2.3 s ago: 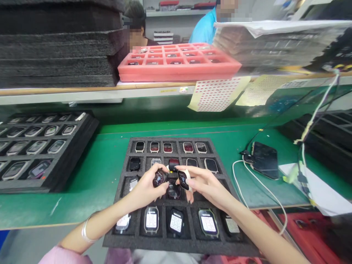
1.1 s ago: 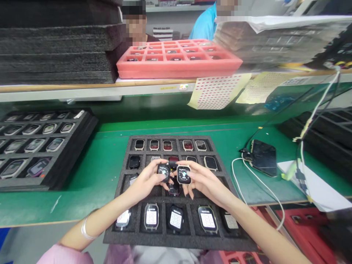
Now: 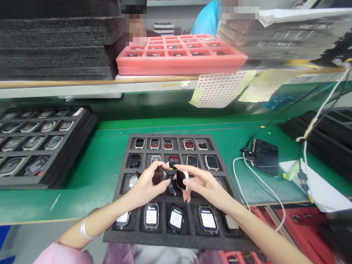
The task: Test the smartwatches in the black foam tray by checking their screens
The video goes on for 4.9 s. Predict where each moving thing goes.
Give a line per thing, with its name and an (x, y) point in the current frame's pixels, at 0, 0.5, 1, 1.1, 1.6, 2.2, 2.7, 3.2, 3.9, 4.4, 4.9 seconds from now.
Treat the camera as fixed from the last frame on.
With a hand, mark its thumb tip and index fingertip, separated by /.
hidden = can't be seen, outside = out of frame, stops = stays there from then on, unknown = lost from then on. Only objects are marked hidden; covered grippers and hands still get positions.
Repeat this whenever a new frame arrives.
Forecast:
cream-cased smartwatch: (182, 179) (184, 182) (187, 182) (187, 180) (185, 181) (187, 181) (188, 175) (188, 176) (184, 179) (185, 182) (185, 183)
right hand: (184, 180)/(175, 166) (187, 184)/(175, 170) (189, 183)/(178, 170) (189, 182)/(178, 169) (187, 182)/(177, 170) (188, 183)/(178, 171) (189, 169)/(179, 163) (188, 174)/(179, 159) (186, 182)/(178, 168) (186, 185)/(176, 171) (185, 187)/(176, 172)

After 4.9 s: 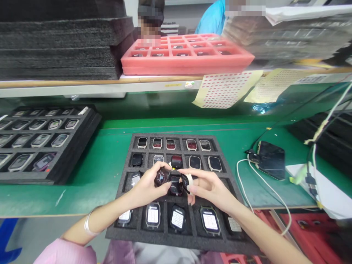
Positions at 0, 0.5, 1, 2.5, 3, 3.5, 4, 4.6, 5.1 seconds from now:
black smartwatch: (162, 177) (162, 179) (160, 177) (168, 176) (167, 176) (166, 180) (164, 176) (156, 185) (152, 188)
cream-cased smartwatch: (187, 183) (187, 183) (189, 181) (190, 176) (189, 177) (196, 187) hidden hidden hidden
purple smartwatch: (176, 187) (176, 187) (176, 187) (176, 187) (176, 187) (176, 187) (178, 184) (179, 178) hidden
left hand: (168, 184)/(170, 173) (168, 186)/(171, 176) (167, 182)/(168, 173) (168, 174)/(173, 167) (171, 178)/(173, 168) (174, 177)/(173, 172) (173, 184)/(171, 168) (163, 195)/(159, 174) (144, 157)/(139, 154)
right hand: (187, 187)/(178, 172) (187, 187)/(178, 172) (189, 183)/(180, 168) (190, 174)/(182, 160) (188, 191)/(182, 160) (190, 197)/(182, 184) (175, 186)/(174, 180) (178, 182)/(174, 181) unknown

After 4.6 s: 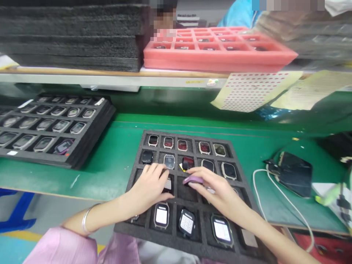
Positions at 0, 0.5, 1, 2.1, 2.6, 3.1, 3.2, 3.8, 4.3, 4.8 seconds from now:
purple smartwatch: (193, 180) hidden hidden (188, 167) (189, 170) (189, 174) (188, 174) (189, 172) (190, 170) (192, 167)
black smartwatch: (147, 157) (151, 151) (151, 150) (164, 156) (163, 158) (163, 156) (162, 158) (162, 157) (162, 154) (167, 158)
left hand: (173, 195)/(170, 173) (155, 154)/(150, 150) (158, 149)/(157, 150) (172, 162)/(175, 147) (170, 163)/(174, 150) (169, 163)/(173, 150) (169, 163)/(173, 150) (168, 162)/(172, 149) (172, 163)/(171, 144) (167, 159)/(172, 147)

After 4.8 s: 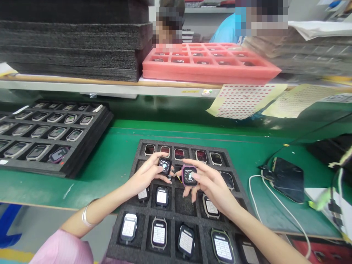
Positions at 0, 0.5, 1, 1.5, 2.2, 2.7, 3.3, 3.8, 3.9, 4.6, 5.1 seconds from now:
purple smartwatch: (189, 175) (187, 176) (185, 178) (187, 181) (187, 182) (187, 182) (184, 182) (189, 178) (189, 178) (187, 181) (187, 182)
black smartwatch: (164, 166) (164, 168) (159, 168) (160, 167) (160, 169) (160, 170) (162, 167) (165, 170) (166, 170) (160, 172) (160, 170)
left hand: (165, 167)/(170, 155) (170, 173)/(171, 158) (169, 173)/(169, 160) (166, 173)/(168, 161) (167, 173)/(168, 164) (167, 174)/(168, 165) (170, 174)/(169, 158) (166, 171)/(170, 159) (167, 171)/(171, 160) (166, 178)/(168, 167) (165, 177)/(167, 167)
right hand: (191, 171)/(182, 159) (188, 176)/(181, 158) (187, 181)/(178, 163) (188, 183)/(178, 167) (188, 183)/(178, 170) (188, 183)/(178, 170) (188, 181)/(177, 166) (191, 172)/(181, 163) (190, 173)/(181, 162) (189, 184)/(178, 168) (189, 184)/(178, 169)

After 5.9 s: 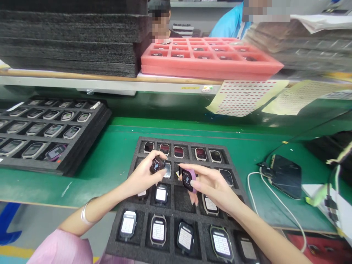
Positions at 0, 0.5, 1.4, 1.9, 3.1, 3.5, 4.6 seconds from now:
purple smartwatch: (189, 180) (191, 179) (192, 175) (187, 173) (189, 180) stops
black smartwatch: (157, 164) (157, 166) (166, 170) (165, 168) (160, 170) stops
left hand: (163, 171)/(165, 162) (162, 171)/(166, 160) (167, 171)/(174, 159) (171, 176)/(171, 161) (165, 176)/(170, 165) stops
right hand: (190, 181)/(180, 165) (193, 182)/(182, 164) (192, 171)/(184, 157) (192, 174)/(183, 159) (189, 182)/(180, 167) stops

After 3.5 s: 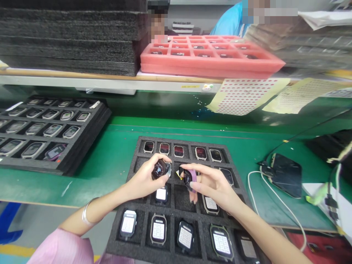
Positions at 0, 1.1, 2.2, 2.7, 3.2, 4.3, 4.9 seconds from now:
purple smartwatch: (190, 180) (191, 179) (189, 173) (189, 174) (183, 196) stops
black smartwatch: (161, 169) (160, 170) (165, 168) (166, 169) (163, 163) (145, 160) (142, 161)
dark smartwatch with yellow tab: hidden hidden hidden hidden (183, 169) (182, 180) (196, 174)
left hand: (165, 176)/(170, 164) (164, 175)/(168, 164) (165, 166)/(172, 155) (165, 169)/(173, 157) (166, 166)/(169, 154) (149, 168)/(150, 154) (173, 168)/(168, 163)
right hand: (190, 183)/(181, 167) (192, 182)/(183, 166) (190, 174)/(182, 157) (187, 175)/(181, 160) (183, 212)/(171, 185) (178, 178)/(180, 175) (191, 161)/(196, 161)

